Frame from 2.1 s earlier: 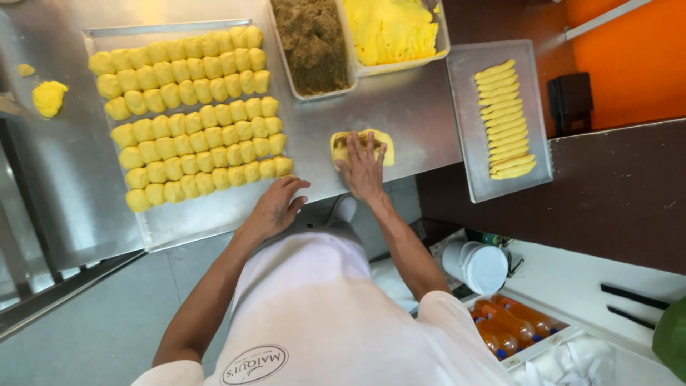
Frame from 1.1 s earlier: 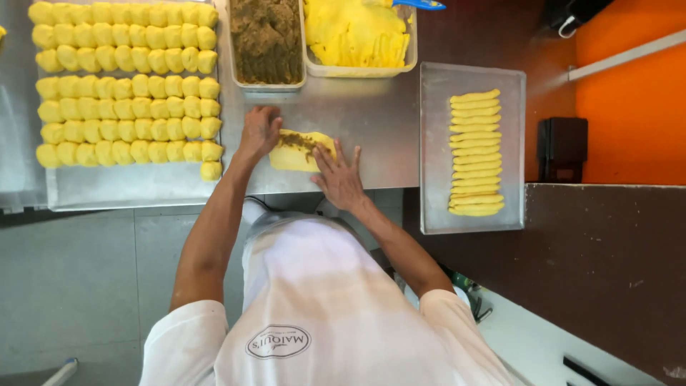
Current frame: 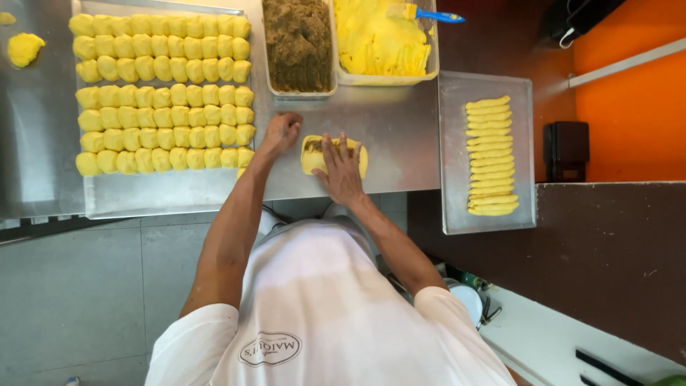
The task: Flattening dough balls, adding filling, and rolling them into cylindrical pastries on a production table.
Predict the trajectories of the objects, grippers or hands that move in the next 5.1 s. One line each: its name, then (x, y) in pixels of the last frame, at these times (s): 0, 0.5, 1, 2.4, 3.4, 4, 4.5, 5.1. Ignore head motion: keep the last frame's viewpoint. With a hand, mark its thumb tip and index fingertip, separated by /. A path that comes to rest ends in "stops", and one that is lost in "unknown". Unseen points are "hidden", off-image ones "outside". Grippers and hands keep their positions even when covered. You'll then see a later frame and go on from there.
yellow dough piece with brown filling: (333, 157) (333, 157) (337, 161) (343, 169) (351, 186) (488, 186) (488, 192) (490, 196)
left hand: (299, 121)/(302, 118) (307, 123)/(306, 116) (329, 157)/(311, 134) (337, 188)/(324, 163) (343, 197)/(344, 189) (483, 190)/(484, 184) (478, 197)/(477, 191) (253, 177)/(248, 173)
right hand: (312, 171)/(321, 139) (330, 169)/(345, 136) (357, 208)/(355, 185) (354, 179)/(355, 160) (373, 184)/(365, 174) (517, 190)/(519, 179) (519, 192)/(521, 180) (378, 83)/(375, 68)

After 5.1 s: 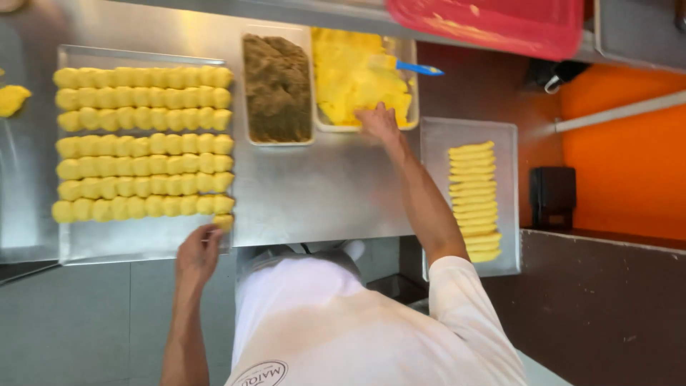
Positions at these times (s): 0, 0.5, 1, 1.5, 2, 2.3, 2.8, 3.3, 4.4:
yellow dough piece with brown filling: (223, 222) (223, 231) (328, 213) (325, 203) (332, 212) (334, 207) (309, 207) (344, 206) (315, 209)
left hand: (226, 233)/(223, 228) (230, 233)/(214, 231) (329, 221)/(326, 205) (323, 204)/(320, 199) (322, 207)/(321, 199) (330, 207)/(330, 199) (291, 213)/(292, 206) (338, 208)/(339, 200) (287, 220)/(283, 211)
right hand: (359, 133)/(357, 118) (356, 137)/(353, 127) (398, 190)/(368, 192) (321, 243)/(325, 221) (343, 251)/(345, 230) (334, 246)/(340, 223) (292, 235)/(302, 214) (361, 226)/(373, 207) (288, 229)/(300, 213)

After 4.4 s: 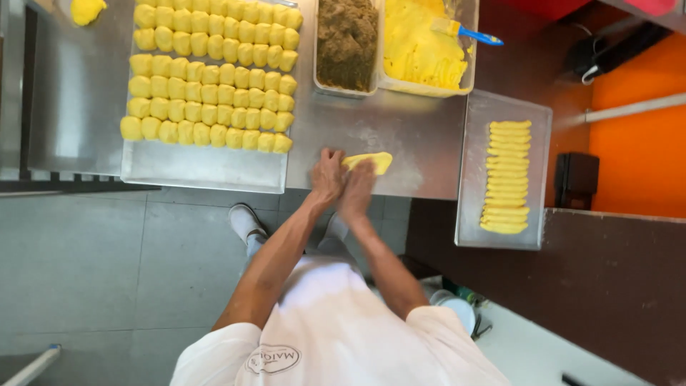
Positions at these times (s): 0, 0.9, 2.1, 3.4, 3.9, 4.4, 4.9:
yellow dough piece with brown filling: (368, 163) (394, 170) (420, 167) (373, 167) (377, 171) (376, 170) (364, 159)
left hand: (346, 167)/(343, 158) (390, 162)/(397, 149) (420, 164)/(420, 154) (351, 168)/(352, 160) (367, 168)/(367, 158) (369, 170)/(368, 162) (359, 135)/(342, 125)
right hand: (342, 178)/(358, 162) (420, 193)/(434, 176) (433, 187)/(441, 176) (345, 190)/(366, 169) (371, 201)/(378, 180) (374, 181)/(381, 166) (369, 138)/(384, 126)

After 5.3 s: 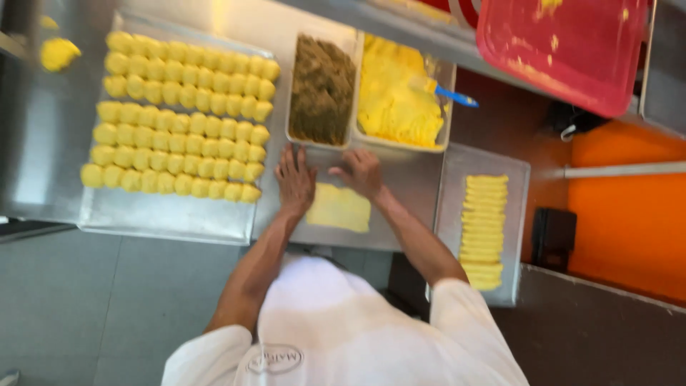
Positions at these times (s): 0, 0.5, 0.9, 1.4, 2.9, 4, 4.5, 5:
left hand: (316, 167)/(303, 145) (314, 166)/(299, 142) (314, 166)/(300, 142) (291, 168)/(287, 154) (220, 181)/(230, 175) (254, 216)/(255, 206) (245, 200)/(251, 193) (219, 226)/(227, 220)
right hand: (329, 169)/(341, 157) (336, 143)/(337, 142) (326, 137)/(328, 137) (353, 194)/(332, 179) (351, 229)/(363, 212) (326, 150)/(313, 140) (327, 214)/(342, 200) (284, 203)/(312, 197)

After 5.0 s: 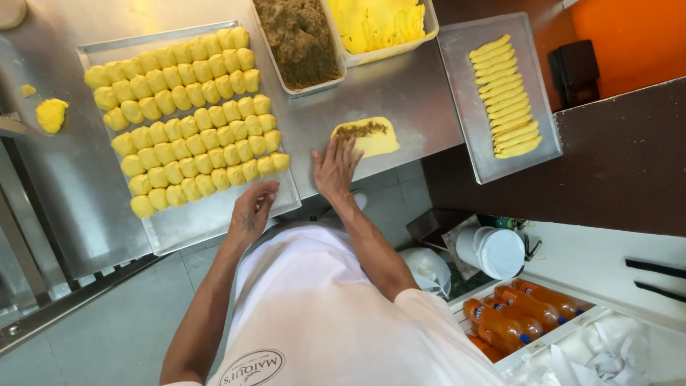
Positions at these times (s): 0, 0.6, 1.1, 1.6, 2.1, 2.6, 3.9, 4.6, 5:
yellow dough piece with brown filling: (364, 138) (364, 138) (364, 138) (364, 138) (364, 138) (364, 138) (379, 137) (382, 138) (388, 153)
left hand: (274, 193)/(278, 184) (295, 199)/(298, 192) (319, 188)/(323, 181) (337, 154)/(338, 148) (358, 197)/(353, 190) (332, 171)/(329, 163) (393, 166)/(376, 148) (384, 176)/(366, 152) (388, 168)/(377, 151)
right hand: (315, 153)/(336, 136) (348, 151)/(365, 129) (359, 156)/(375, 126) (389, 153)/(397, 126) (362, 55)/(338, 58) (330, 104)/(330, 69) (460, 123)/(450, 117) (389, 156)/(374, 146) (412, 151)/(395, 136)

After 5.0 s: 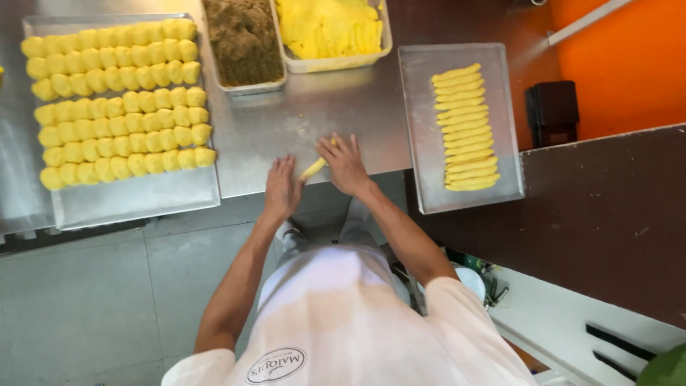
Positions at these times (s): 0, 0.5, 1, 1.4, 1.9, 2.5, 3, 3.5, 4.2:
yellow dough piece with brown filling: (316, 166) (326, 173) (462, 159) (472, 155) (478, 159) stops
yellow dough ball: (51, 178) (51, 178) (51, 178) (51, 178) (51, 178) (51, 178) (50, 173) (177, 164) (321, 155)
left hand: (307, 181)/(297, 162) (323, 195)/(316, 181) (459, 170)/(457, 160) (466, 161)/(463, 153) (366, 184)/(368, 175) outside (33, 161)/(30, 165) unknown
right hand: (337, 168)/(319, 150) (355, 162)/(342, 155) (484, 164)/(486, 149) (497, 156)/(499, 143) (388, 137)/(385, 125) (269, 105)/(262, 86) (247, 88)/(256, 61) (330, 45)/(346, 47) (342, 59)/(342, 58)

